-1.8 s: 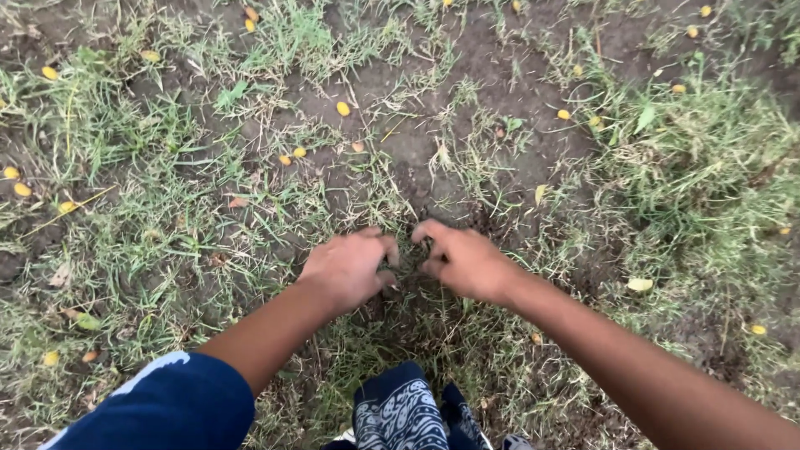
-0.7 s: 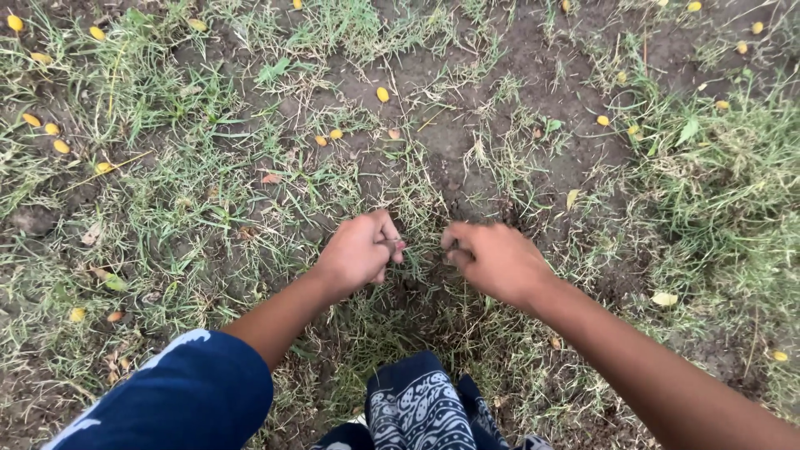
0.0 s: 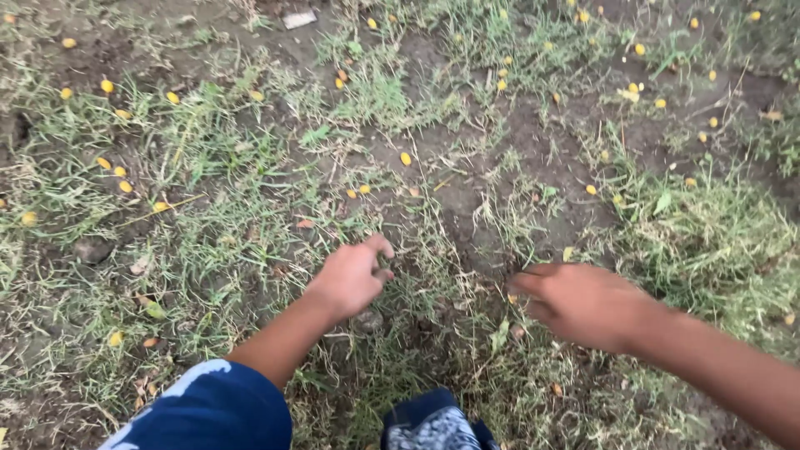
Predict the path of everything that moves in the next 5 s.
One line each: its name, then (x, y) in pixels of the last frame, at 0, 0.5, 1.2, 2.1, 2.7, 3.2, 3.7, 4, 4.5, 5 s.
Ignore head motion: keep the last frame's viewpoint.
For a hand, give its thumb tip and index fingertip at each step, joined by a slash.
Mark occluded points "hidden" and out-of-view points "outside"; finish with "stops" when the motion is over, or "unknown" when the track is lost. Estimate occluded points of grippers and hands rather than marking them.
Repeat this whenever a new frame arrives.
left hand: (384, 269)/(386, 263) (369, 262)/(377, 236) (332, 225)/(332, 201) (335, 224)/(335, 215) (345, 210)/(352, 205) (351, 221)/(358, 227) (320, 242)/(331, 246) (291, 230)/(255, 203) (295, 213)/(309, 210) (299, 227)/(315, 229)
right hand: (540, 305)/(525, 282) (480, 262)/(481, 250) (390, 257)/(390, 221) (373, 237)/(354, 212) (397, 246)/(391, 214) (398, 261)/(384, 227) (394, 259)/(387, 227) (397, 262)/(392, 232) (392, 260)/(397, 253) (398, 264)/(396, 251)

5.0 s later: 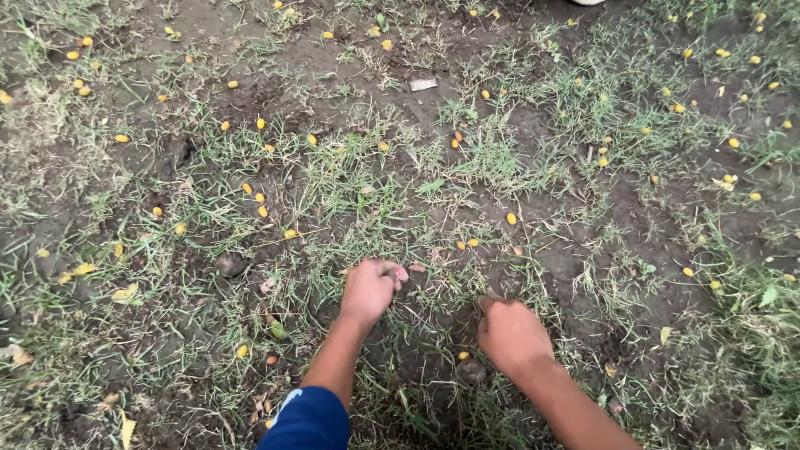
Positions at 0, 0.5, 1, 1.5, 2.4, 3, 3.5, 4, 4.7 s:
dark clump of mud and grass: hidden hidden hidden hidden hidden hidden (490, 279) (552, 272) hidden
left hand: (392, 274)/(405, 277) (393, 274)/(409, 273) (452, 298)/(447, 266) (451, 279)/(461, 286) (430, 240)/(436, 233) (416, 238)/(426, 236) (424, 281)/(435, 272) (485, 274)/(476, 272) (509, 293)/(510, 280)
right hand: (489, 323)/(484, 309) (487, 319)/(489, 319) (491, 316)/(486, 311) (486, 316)/(477, 300) (485, 293)/(486, 267) (490, 298)/(482, 273) (488, 293)/(486, 280) (560, 294)/(559, 277) (588, 311)/(618, 295)

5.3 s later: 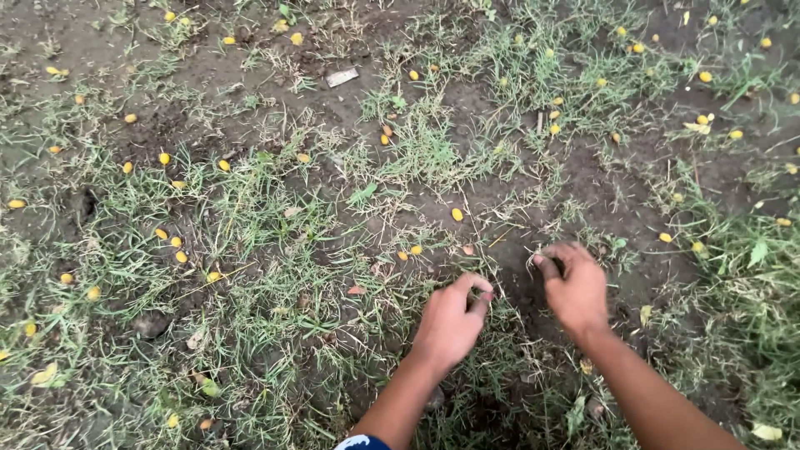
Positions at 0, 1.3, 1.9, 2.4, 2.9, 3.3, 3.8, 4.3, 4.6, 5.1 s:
wisp of dry grass: (538, 260) (491, 273) (449, 345) (495, 282) (506, 300) (482, 318) (431, 238) (437, 234) (460, 253) (571, 271)
left hand: (484, 301)/(489, 293) (474, 266)/(483, 285) (448, 249)/(453, 250) (506, 288)/(492, 276) (505, 292)/(485, 323) (487, 302)/(482, 312) (425, 215)/(424, 218) (391, 226)/(395, 229) (454, 257)/(457, 252) (503, 268)/(486, 249)
right hand: (541, 259)/(545, 254) (504, 280)/(491, 275) (451, 356)/(462, 337) (511, 288)/(500, 283) (516, 302)/(498, 303) (482, 324)/(479, 342) (441, 242)/(433, 250) (473, 250)/(460, 249) (439, 261)/(428, 239) (607, 264)/(584, 264)

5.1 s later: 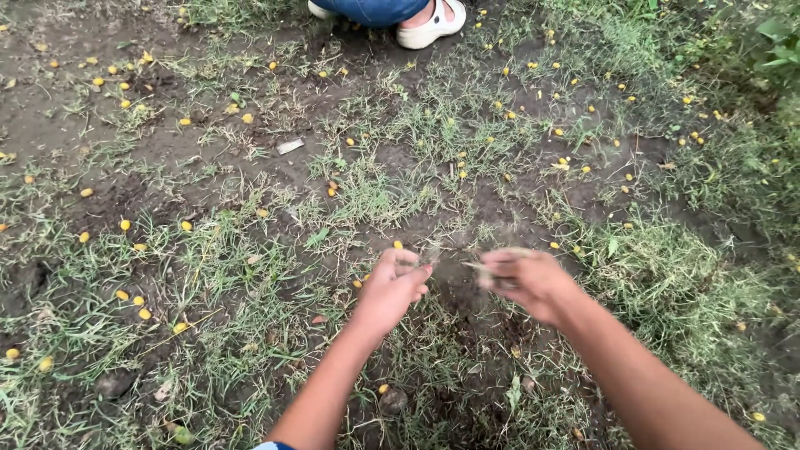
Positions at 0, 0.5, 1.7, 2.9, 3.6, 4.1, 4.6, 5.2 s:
left hand: (427, 268)/(414, 258) (437, 281)/(443, 281) (265, 328)/(276, 329) (197, 328)/(209, 340) (218, 251)/(227, 258) (201, 233)/(181, 248) (251, 284)/(240, 291) (314, 262)/(304, 272)
right hand: (501, 256)/(486, 259) (677, 275)/(733, 277) (350, 311)/(359, 308) (368, 223)/(370, 218) (328, 242)/(326, 240) (340, 237)/(336, 236) (356, 230)/(351, 236) (390, 241)/(380, 241)

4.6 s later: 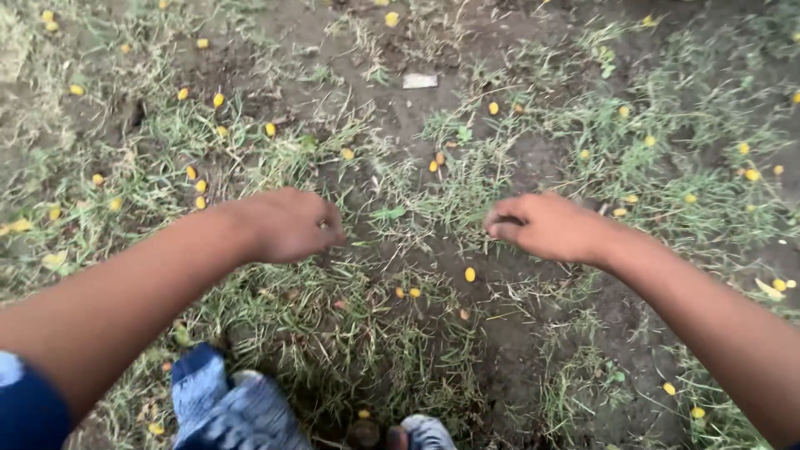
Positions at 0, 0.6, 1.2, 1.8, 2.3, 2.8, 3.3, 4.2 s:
green grass tuft with muddy roots: (472, 228) (472, 228) (472, 228) (472, 228) (472, 228) (546, 222) (539, 217) (539, 235)
left hand: (343, 238)/(336, 233) (423, 241)/(410, 241) (484, 253)/(484, 216) (502, 240)/(508, 224) (504, 263)/(523, 216) (528, 253)/(540, 235) (534, 229)/(537, 225) (514, 246)/(519, 235)
right hand: (491, 231)/(483, 230) (526, 261)/(515, 248) (501, 253)/(518, 231) (559, 243)/(576, 212) (549, 264)/(565, 238) (554, 234)/(550, 226) (542, 256)/(544, 235) (535, 233)/(530, 253)

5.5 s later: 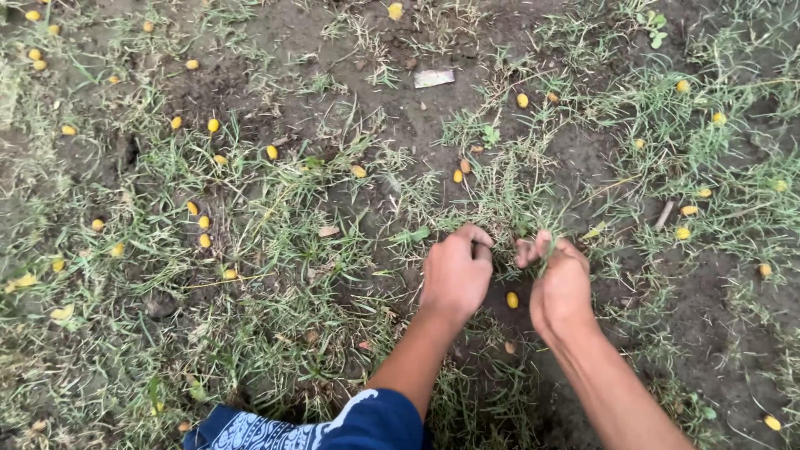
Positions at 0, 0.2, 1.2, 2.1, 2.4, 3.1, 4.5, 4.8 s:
left hand: (480, 246)/(486, 243) (483, 257)/(491, 247) (488, 262)/(491, 246) (441, 228)/(434, 198) (454, 240)/(454, 199) (465, 204)/(471, 214) (455, 196)/(467, 207) (464, 200)/(462, 200)
right hand: (542, 234)/(534, 248) (543, 233)/(542, 244) (566, 226)/(563, 220) (526, 212)/(533, 199) (487, 225)/(503, 182) (503, 196)/(495, 182) (511, 209)/(496, 192) (503, 202)/(491, 193)

